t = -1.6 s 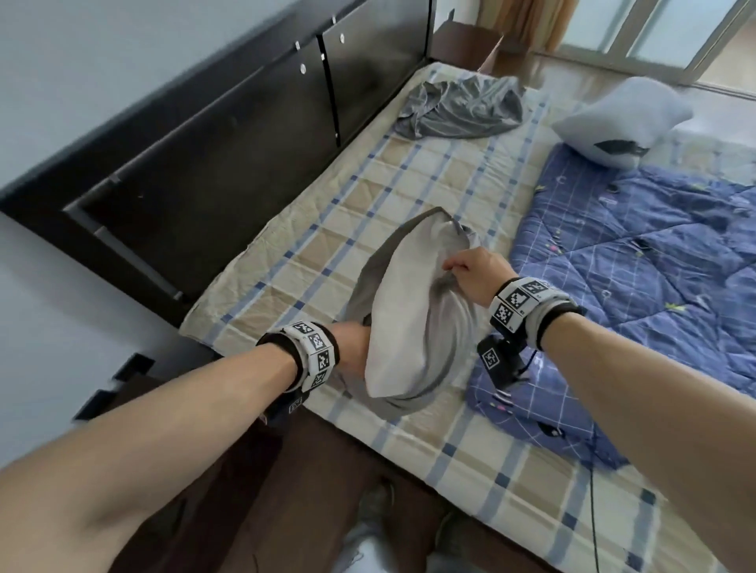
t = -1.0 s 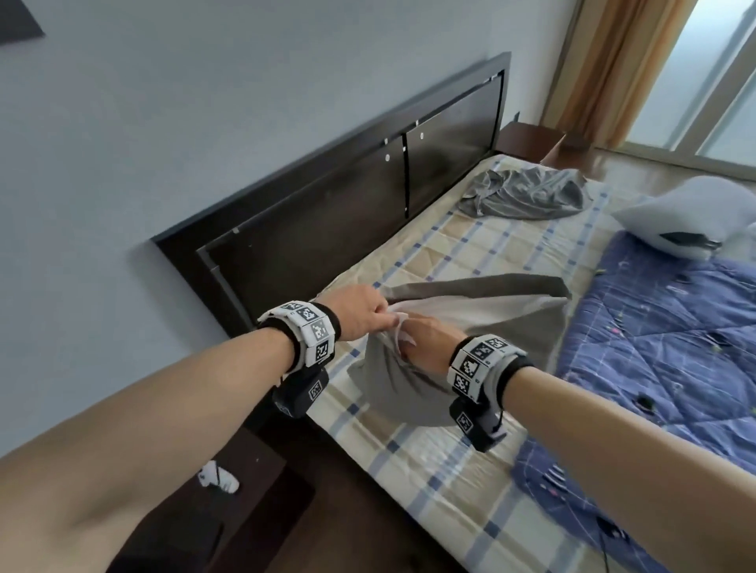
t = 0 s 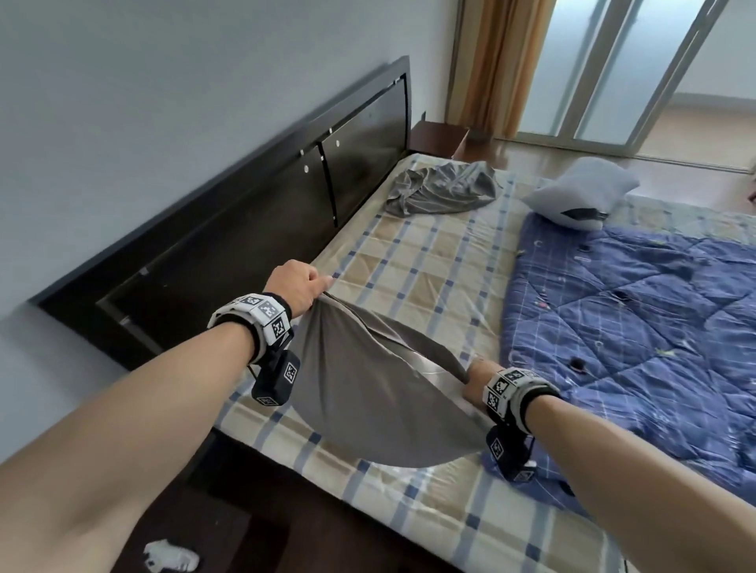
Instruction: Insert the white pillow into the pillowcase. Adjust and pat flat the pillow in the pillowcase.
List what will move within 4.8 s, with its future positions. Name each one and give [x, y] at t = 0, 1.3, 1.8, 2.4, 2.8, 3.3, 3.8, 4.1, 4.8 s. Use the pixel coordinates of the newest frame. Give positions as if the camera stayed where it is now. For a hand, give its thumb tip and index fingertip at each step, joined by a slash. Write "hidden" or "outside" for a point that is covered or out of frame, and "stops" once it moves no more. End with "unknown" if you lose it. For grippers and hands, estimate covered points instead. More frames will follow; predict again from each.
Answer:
white pillow: [428, 369] hidden [365, 270] hidden hidden hidden hidden hidden hidden
gray pillowcase: [378, 390] [402, 345] [374, 305] [325, 168] [328, 266] [337, 295] [346, 303] [335, 296] [324, 291]
left hand: [332, 276]/[308, 296] [376, 344]/[362, 353] [312, 320]/[311, 328] [242, 119]/[250, 122] [246, 285]/[251, 293] [292, 311]/[287, 314] [326, 316]/[313, 331] [302, 313]/[306, 310] [266, 330]/[263, 325]
right hand: [463, 390]/[470, 385] [441, 229]/[437, 239] [397, 176]/[397, 193] [400, 77]/[401, 99] [383, 284]/[387, 292] [372, 306]/[379, 315] [369, 311]/[394, 329] [354, 314]/[368, 319] [335, 332]/[350, 338]

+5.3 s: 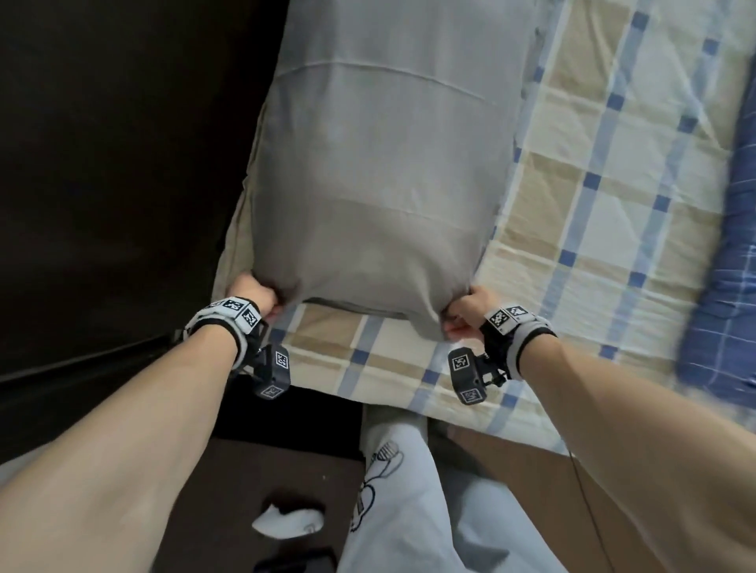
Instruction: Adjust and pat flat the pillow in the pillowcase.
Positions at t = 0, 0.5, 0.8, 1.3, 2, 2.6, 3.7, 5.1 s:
gray pillowcase: [390, 136] [384, 181] [382, 203] [379, 221] [387, 174] [386, 193] [392, 187] [403, 102]
left hand: [273, 305]/[268, 298] [259, 329]/[256, 325] [248, 350]/[243, 345] [251, 353]/[243, 339] [296, 288]/[280, 275] [247, 324]/[245, 320] [262, 227]/[261, 251] [263, 237]/[265, 215]
right hand: [454, 322]/[448, 314] [463, 343]/[458, 342] [465, 372]/[456, 372] [456, 368]/[461, 374] [448, 323]/[444, 294] [452, 348]/[454, 355] [479, 246]/[477, 267] [461, 273]/[464, 263]

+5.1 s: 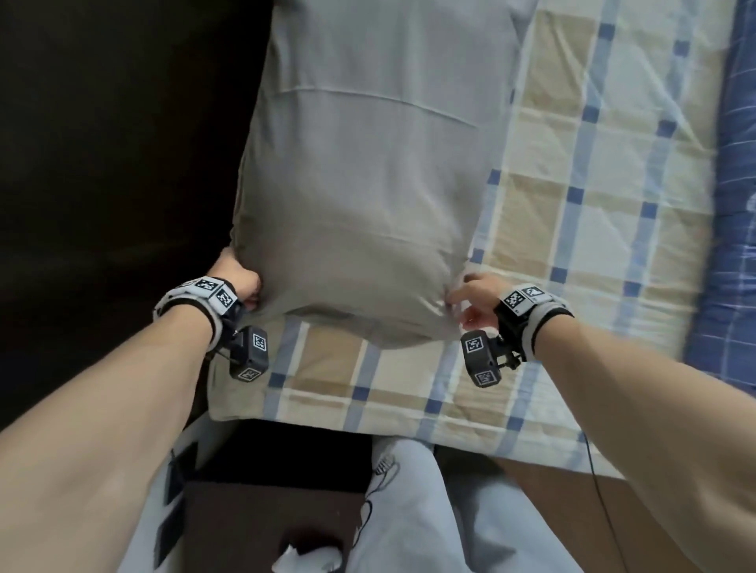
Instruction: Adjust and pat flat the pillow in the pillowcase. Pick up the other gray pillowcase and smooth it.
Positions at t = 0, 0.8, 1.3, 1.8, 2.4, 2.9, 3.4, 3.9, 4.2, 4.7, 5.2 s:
gray pillowcase: [372, 154] [366, 187] [366, 192] [371, 169] [370, 172] [368, 180] [364, 166] [354, 105] stops
left hand: [252, 289]/[253, 266] [238, 337]/[231, 331] [275, 325]/[254, 329] [260, 300]/[258, 281] [273, 322]/[271, 299] [273, 319]/[267, 309] [261, 317]/[244, 304] [511, 405]/[514, 399] outside unknown
right hand: [451, 306]/[453, 295] [453, 369]/[452, 362] [437, 351]/[437, 351] [450, 326]/[443, 303] [456, 337]/[455, 329] [420, 338]/[421, 344] [435, 341]/[437, 336] [710, 462]/[718, 466] outside unknown

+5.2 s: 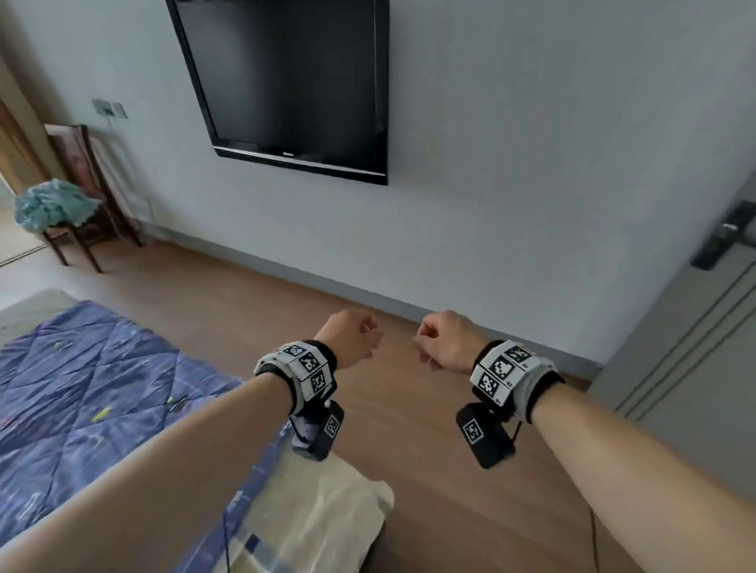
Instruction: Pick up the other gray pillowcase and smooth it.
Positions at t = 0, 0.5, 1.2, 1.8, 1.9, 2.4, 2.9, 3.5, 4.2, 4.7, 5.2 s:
left hand: [378, 335]/[376, 342] [336, 223]/[340, 228] [216, 159]/[216, 162] [41, 154]/[42, 156] [17, 153]/[18, 156] outside outside outside outside outside outside
right hand: [410, 341]/[417, 351] [367, 211]/[371, 217] [227, 144]/[230, 146] [53, 138]/[58, 140] [27, 139]/[33, 142] outside outside outside outside outside outside

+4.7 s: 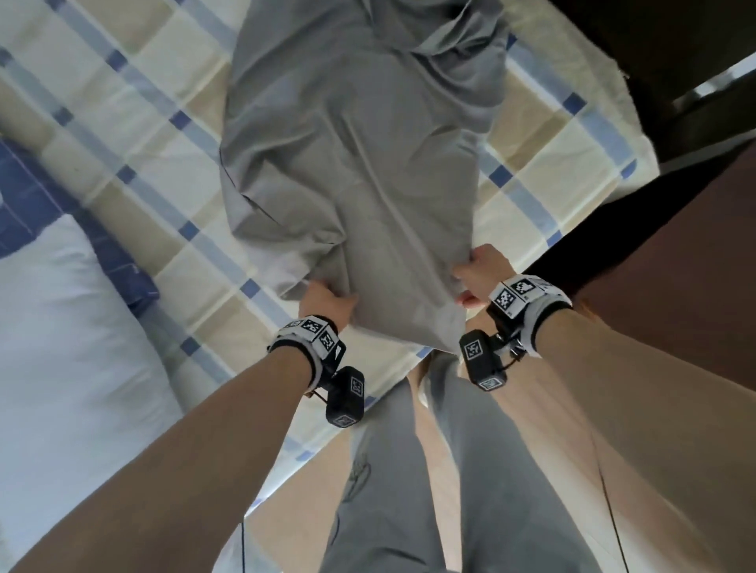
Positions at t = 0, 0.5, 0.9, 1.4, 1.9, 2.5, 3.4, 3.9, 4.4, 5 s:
gray pillowcase: [360, 160] [350, 103] outside hidden hidden hidden hidden hidden outside hidden
left hand: [358, 298]/[340, 296] [317, 289]/[310, 283] unknown
right hand: [451, 276]/[456, 276] [444, 237]/[433, 233] unknown

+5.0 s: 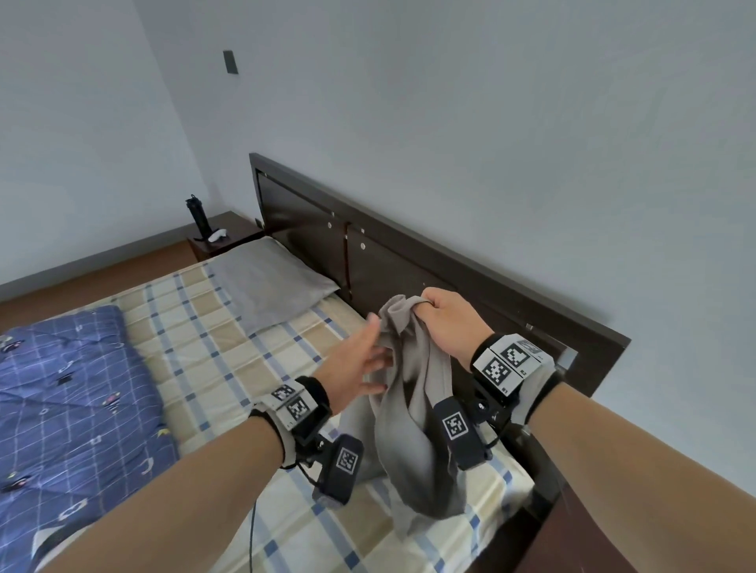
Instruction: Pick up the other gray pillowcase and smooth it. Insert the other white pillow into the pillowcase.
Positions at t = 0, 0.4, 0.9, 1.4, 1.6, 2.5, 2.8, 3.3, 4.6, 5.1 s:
gray pillowcase: [411, 413] [404, 401] [320, 402] [213, 445] [70, 544] hidden outside outside outside outside
white pillow with dark patch: [57, 543] [57, 543] [57, 543] [57, 543] [57, 543] [57, 543] [57, 543] outside outside outside
left hand: [382, 320]/[391, 336] [353, 405]/[358, 407] [214, 355]/[220, 353] [41, 468]/[39, 465] outside unknown
right hand: [418, 303]/[429, 316] [426, 290]/[436, 304] [416, 347]/[416, 349] [285, 347]/[299, 361] [173, 396]/[187, 411] unknown

